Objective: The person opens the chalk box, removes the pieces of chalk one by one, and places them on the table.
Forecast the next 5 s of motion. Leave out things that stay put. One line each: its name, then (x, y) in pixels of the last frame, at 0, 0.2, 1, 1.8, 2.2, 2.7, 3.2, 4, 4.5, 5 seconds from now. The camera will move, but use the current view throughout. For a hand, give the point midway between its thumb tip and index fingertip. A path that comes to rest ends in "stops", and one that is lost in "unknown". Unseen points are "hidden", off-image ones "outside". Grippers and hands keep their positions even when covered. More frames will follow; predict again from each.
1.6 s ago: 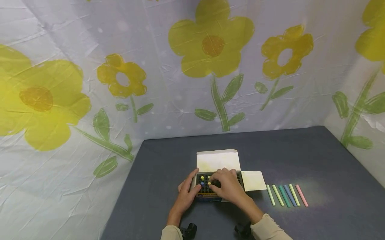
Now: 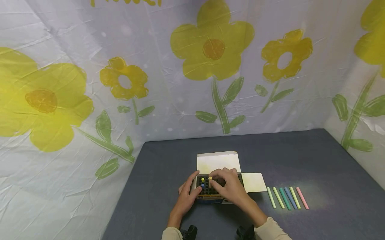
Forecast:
orange-yellow chalk stick: (210, 181) (212, 179) (238, 172) (272, 178) (289, 184) (307, 194) stops
right hand: (205, 179) (208, 175) (235, 165) (266, 169) (282, 174) (297, 184) (296, 187) (287, 170) (265, 165) (234, 171)

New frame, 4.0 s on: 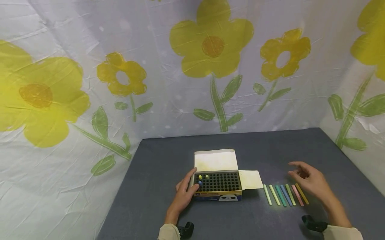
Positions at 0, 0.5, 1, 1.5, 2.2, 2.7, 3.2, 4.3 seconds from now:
light green chalk stick: (207, 177) (207, 177) (207, 177) (207, 177) (207, 177) (207, 176) (207, 175) (227, 168)
right hand: (284, 168) (262, 163) (231, 169) (212, 175) (204, 177) (204, 177) (203, 176) (224, 161)

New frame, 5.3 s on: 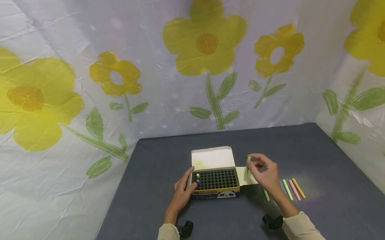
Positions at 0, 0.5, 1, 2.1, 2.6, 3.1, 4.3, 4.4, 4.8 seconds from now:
light green chalk stick: (247, 167) (256, 168) (272, 170) (301, 181) (303, 186) stops
right hand: (244, 160) (253, 161) (266, 162) (291, 172) (293, 178) (293, 172) (249, 164) (245, 164) (233, 168)

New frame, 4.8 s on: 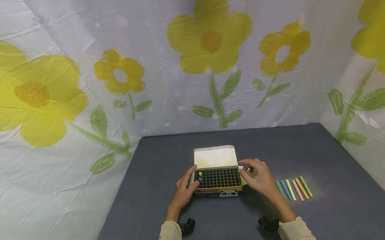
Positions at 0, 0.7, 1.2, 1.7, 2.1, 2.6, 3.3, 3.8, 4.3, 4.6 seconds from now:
bright blue chalk stick: (200, 179) (200, 179) (200, 179) (200, 179) (200, 179) (200, 178) (199, 174) (203, 173) (213, 170) (220, 171)
right hand: (235, 168) (213, 174) (202, 178) (198, 180) (197, 181) (197, 179) (194, 174) (198, 167) (209, 165) (215, 164)

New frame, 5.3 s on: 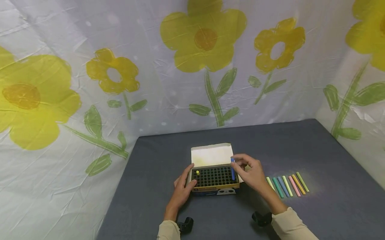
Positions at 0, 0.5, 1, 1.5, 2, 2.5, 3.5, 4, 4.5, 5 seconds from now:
bright blue chalk stick: (233, 169) (245, 169) (258, 171) (275, 172) (294, 173) (304, 177) (307, 179) (308, 182) stops
right hand: (228, 162) (241, 162) (253, 164) (268, 165) (287, 165) (295, 168) (299, 174) (299, 169) (286, 162) (271, 160)

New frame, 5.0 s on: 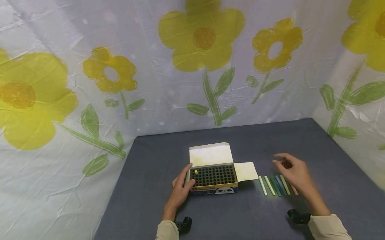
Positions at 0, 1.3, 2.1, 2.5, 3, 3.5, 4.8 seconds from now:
right hand: (269, 159) (232, 163) (207, 169) (200, 171) (194, 172) (193, 172) (191, 170)

